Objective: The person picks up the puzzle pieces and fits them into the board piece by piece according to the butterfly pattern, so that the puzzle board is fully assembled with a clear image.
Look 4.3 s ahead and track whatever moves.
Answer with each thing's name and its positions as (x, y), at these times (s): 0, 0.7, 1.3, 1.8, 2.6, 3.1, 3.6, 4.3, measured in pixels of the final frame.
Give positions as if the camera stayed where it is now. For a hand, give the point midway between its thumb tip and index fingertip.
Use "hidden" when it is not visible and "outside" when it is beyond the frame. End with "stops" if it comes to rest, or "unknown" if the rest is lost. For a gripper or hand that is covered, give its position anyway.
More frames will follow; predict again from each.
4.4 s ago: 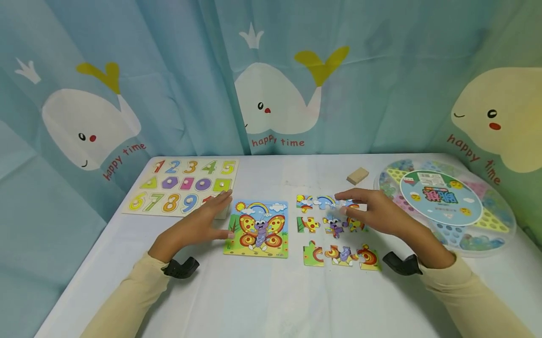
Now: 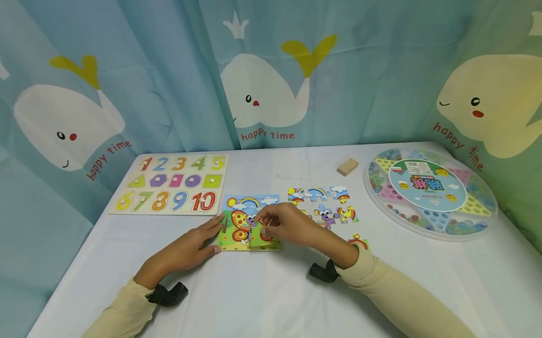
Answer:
green corner puzzle piece with red wing tip: (260, 238) (242, 234) (239, 231) (235, 231) (232, 233) (230, 234) stops
right hand: (269, 228) (252, 224) (249, 221) (242, 220) (240, 225) stops

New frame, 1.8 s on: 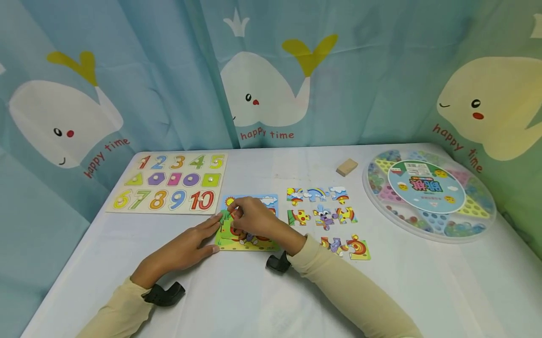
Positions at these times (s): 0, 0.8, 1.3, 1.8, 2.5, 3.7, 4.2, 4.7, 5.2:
right hand: (240, 220) (239, 225) (237, 228) (237, 229) (239, 229) (265, 213) (284, 213) (296, 216) (308, 220)

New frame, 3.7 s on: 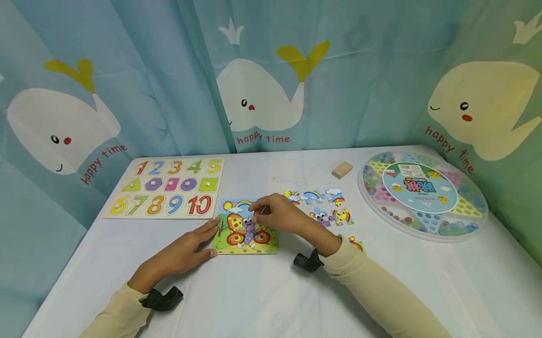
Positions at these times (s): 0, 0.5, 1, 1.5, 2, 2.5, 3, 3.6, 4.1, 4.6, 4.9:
right hand: (262, 216) (281, 215) (293, 218) (305, 222) (320, 224) (331, 229) (336, 235) (336, 243) (334, 249) stops

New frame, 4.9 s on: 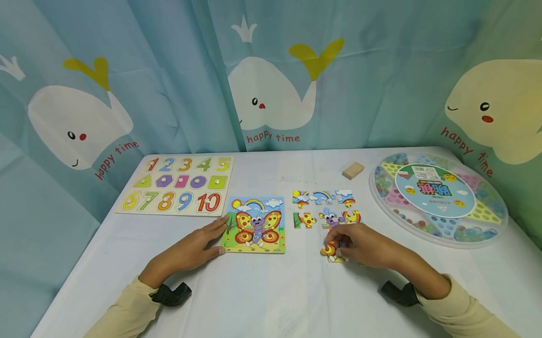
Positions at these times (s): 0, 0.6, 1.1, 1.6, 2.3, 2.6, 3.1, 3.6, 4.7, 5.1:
puzzle piece with purple butterfly body: (335, 251) (330, 248) (319, 244) (309, 239) (287, 236) (281, 231) (268, 230) (257, 229) (252, 231) (252, 235)
right hand: (344, 249) (338, 246) (327, 242) (317, 237) (294, 234) (289, 229) (273, 224) (264, 225) (258, 230) (258, 233)

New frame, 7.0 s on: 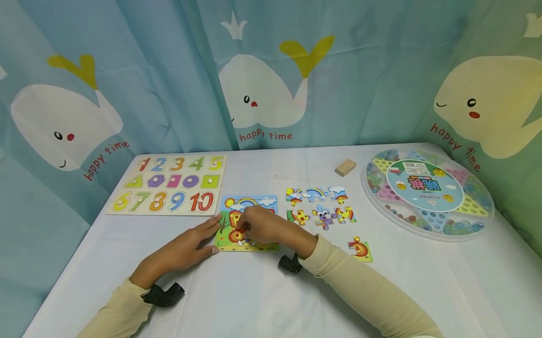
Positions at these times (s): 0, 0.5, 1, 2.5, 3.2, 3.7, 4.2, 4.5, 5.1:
right hand: (250, 235) (249, 228) (257, 222) (299, 218) (316, 227) (328, 234) (343, 239) (352, 241) (371, 238)

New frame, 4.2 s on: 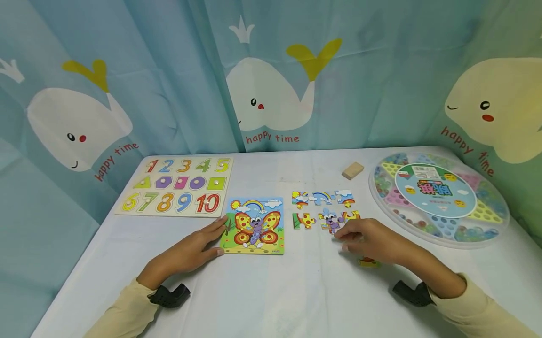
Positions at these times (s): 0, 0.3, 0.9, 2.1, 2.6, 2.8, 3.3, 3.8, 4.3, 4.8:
corner puzzle piece with red-orange wing: (368, 260) (368, 260) (368, 260) (366, 254) (366, 253) (363, 249) (358, 242) (347, 240) (334, 239) (320, 239)
right hand: (349, 244) (359, 245) (378, 242) (376, 252) (376, 245) (375, 240) (368, 232) (361, 230) (346, 232) (332, 231)

